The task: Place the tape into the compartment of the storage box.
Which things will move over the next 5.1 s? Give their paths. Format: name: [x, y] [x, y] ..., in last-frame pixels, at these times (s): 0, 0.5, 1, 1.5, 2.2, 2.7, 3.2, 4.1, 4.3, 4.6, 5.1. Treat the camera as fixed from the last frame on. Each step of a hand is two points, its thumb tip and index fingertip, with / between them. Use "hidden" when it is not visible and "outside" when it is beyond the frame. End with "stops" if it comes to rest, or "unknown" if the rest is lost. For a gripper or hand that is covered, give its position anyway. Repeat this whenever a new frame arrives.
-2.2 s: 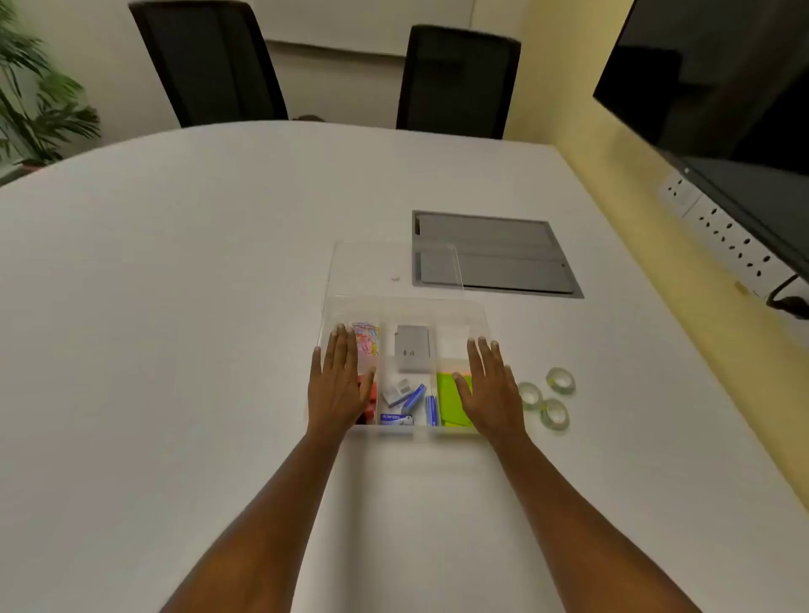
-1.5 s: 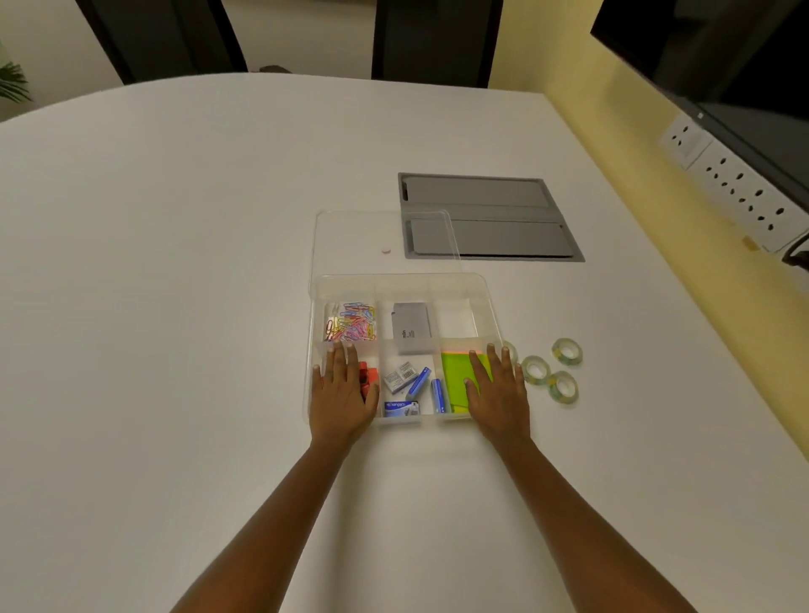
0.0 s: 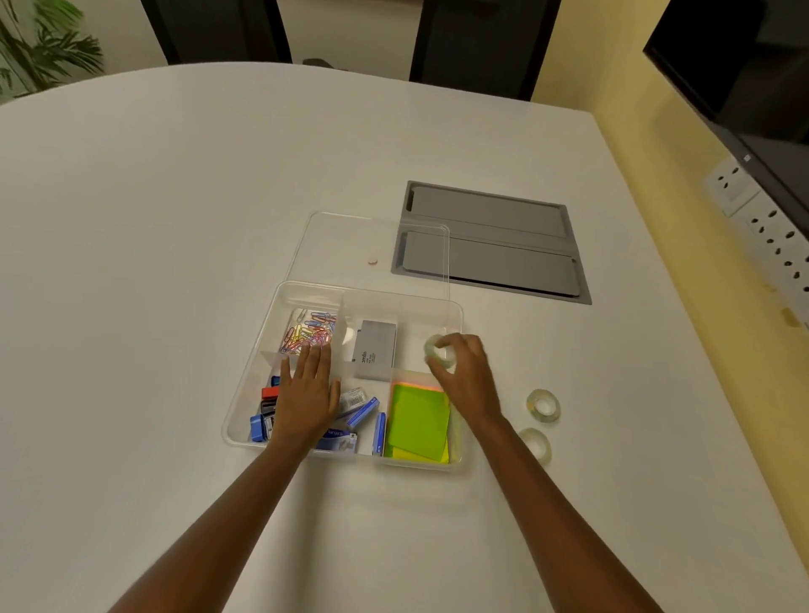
clear tape roll: [439, 350] [403, 360] stops
clear tape roll: hidden [472, 395] [431, 345] [435, 363] [435, 363] [435, 363] [435, 363] hidden hidden hidden hidden
clear tape roll: [535, 446] [535, 446] [535, 446] [491, 406] [428, 349] [421, 355] [421, 355] [421, 377] [421, 379] [415, 376] hidden
clear tape roll: [544, 406] [544, 406] [544, 406] [544, 406] [544, 406] [541, 406] [474, 349] [419, 350] [419, 350] [416, 350] [411, 349]
left hand: [338, 375]/[323, 342] [347, 378]/[334, 337] [348, 378]/[337, 342] [348, 377]/[339, 344] [346, 375]/[338, 341] [346, 374]/[338, 340] [346, 374]/[340, 341] [350, 390]/[341, 365] [350, 372]/[336, 339] stops
right hand: [432, 357]/[438, 345] [468, 422]/[469, 402] [437, 360]/[435, 347] [510, 424]/[525, 405] [419, 351]/[424, 331] [525, 416]/[544, 400] [459, 354]/[470, 340] [457, 401]/[431, 376] [452, 385]/[426, 365] [433, 366]/[422, 355] [415, 356]/[414, 336]

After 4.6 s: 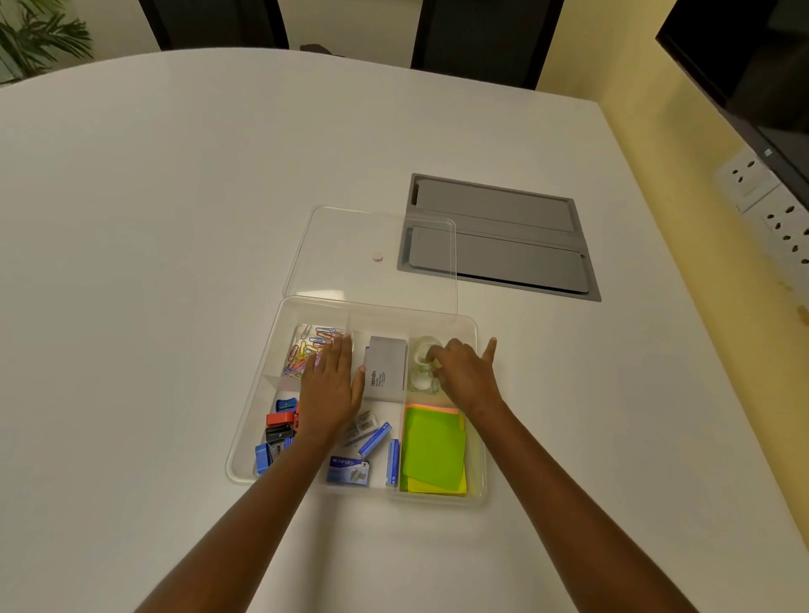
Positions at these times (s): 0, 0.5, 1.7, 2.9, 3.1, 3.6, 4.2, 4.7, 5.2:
clear tape roll: [426, 350] [420, 349] [442, 334] stops
left hand: [360, 370]/[344, 335] [362, 370]/[345, 336] [360, 370]/[345, 337] [361, 366]/[345, 336] [360, 369]/[345, 337] [360, 369]/[345, 336] [358, 368]/[344, 336] [359, 367]/[343, 333] [292, 361]/[271, 322]
right hand: [443, 366]/[431, 356] [424, 357]/[423, 335] [439, 371]/[430, 360] [433, 380]/[437, 378] [443, 381]/[445, 380] [425, 348]/[445, 308] [427, 347]/[443, 303] [426, 377]/[421, 364] [476, 386]/[477, 343]

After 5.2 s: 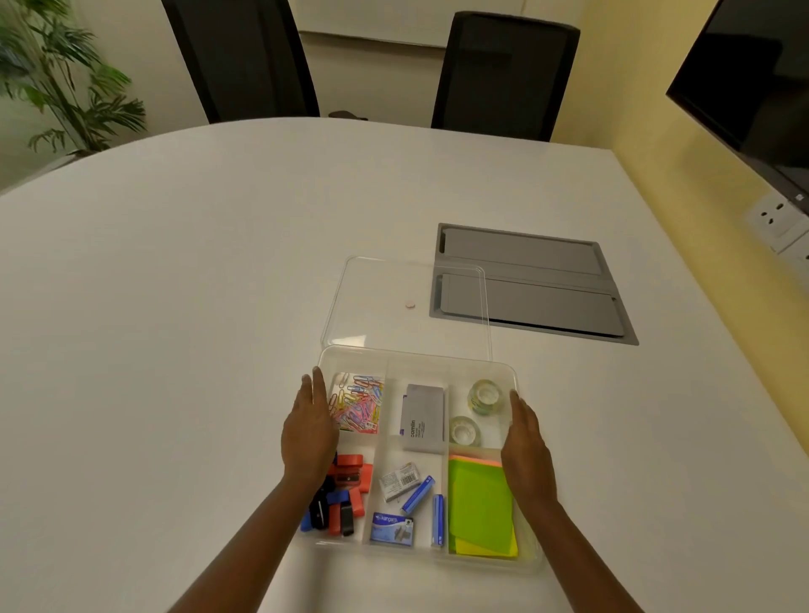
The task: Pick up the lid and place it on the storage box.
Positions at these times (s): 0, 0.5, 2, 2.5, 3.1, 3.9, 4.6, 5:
clear plastic lid with red dot: [410, 306] [410, 306] [428, 266] [451, 246] [434, 292] [415, 387] [416, 409] [414, 407]
left hand: [333, 411]/[313, 372] [343, 384]/[324, 347] [320, 255]/[337, 244] [316, 229]/[319, 228] [306, 302]/[316, 309] [305, 400]/[300, 386] [296, 438]/[295, 430] [292, 459]/[291, 453]
right hand: [518, 436]/[517, 391] [513, 408]/[519, 367] [520, 271]/[521, 267] [601, 182]/[614, 177] [606, 229]/[608, 226] [516, 431]/[509, 442] [523, 480]/[530, 506] [513, 501]/[519, 502]

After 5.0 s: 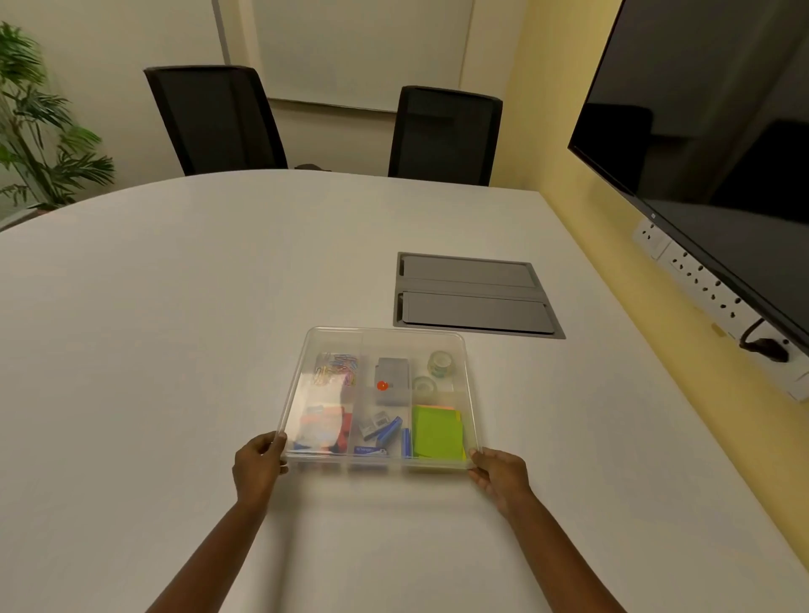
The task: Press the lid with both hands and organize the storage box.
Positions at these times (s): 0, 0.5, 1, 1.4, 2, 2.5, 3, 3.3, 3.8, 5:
left hand: [280, 437]/[278, 436] [282, 429]/[278, 430] [338, 435]/[294, 408] [337, 390]/[305, 366] [338, 362]/[315, 350] [338, 349]/[316, 328] [351, 346]/[317, 325] [349, 345]/[319, 325] [353, 379]/[329, 351] [374, 436]/[353, 396]
right hand: [467, 458]/[471, 455] [472, 455]/[487, 442] [445, 448]/[473, 421] [430, 388]/[455, 369] [427, 361]/[452, 333] [426, 360]/[448, 329] [426, 362]/[447, 330] [429, 361]/[450, 337] [429, 372]/[445, 376] [395, 439]/[410, 404]

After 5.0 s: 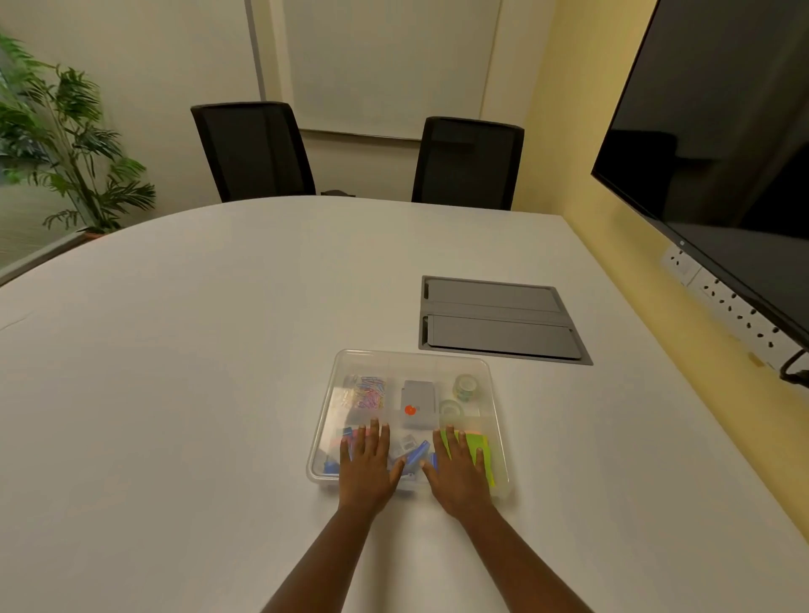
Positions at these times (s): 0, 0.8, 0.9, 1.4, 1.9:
clear plastic lid with red dot: [410, 412] [413, 403] [416, 396] [422, 377] [421, 377]
clear compartment storage box with stationery: [411, 427] [413, 418] [416, 411] [422, 393] [420, 392]
left hand: [406, 459]/[383, 418] [320, 432]/[321, 427] [324, 423]/[327, 419] [348, 398]/[334, 383] [421, 430]/[402, 396]
right hand: [424, 463]/[438, 428] [511, 452]/[507, 432] [511, 443]/[508, 425] [499, 417]/[506, 397] [440, 432]/[456, 413]

